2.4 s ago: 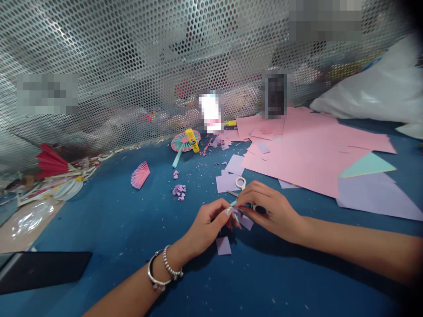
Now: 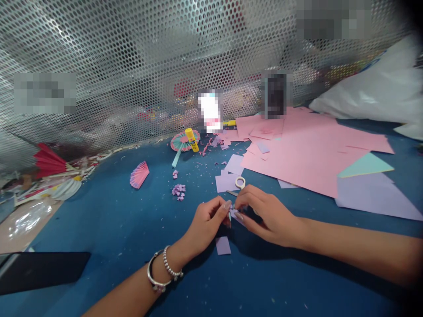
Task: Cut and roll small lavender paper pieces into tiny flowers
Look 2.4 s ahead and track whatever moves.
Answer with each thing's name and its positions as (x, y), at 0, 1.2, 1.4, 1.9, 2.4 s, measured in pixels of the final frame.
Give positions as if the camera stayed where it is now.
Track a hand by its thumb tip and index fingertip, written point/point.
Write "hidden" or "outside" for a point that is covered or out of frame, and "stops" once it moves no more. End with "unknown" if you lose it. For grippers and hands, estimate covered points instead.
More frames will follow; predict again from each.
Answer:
small lavender paper piece: (233, 213) (234, 212) (235, 212) (235, 212) (217, 203)
thin mint green stick: (230, 216) (232, 221) (233, 222) (233, 224) (216, 213)
left hand: (231, 202)/(230, 219) (232, 205)/(232, 224) (232, 207)/(233, 225) (234, 207)/(235, 226) (217, 193)/(217, 215)
right hand: (241, 215)/(237, 211) (235, 209)/(241, 219) (236, 209)/(242, 219) (237, 210)/(243, 222) (238, 206)/(245, 221)

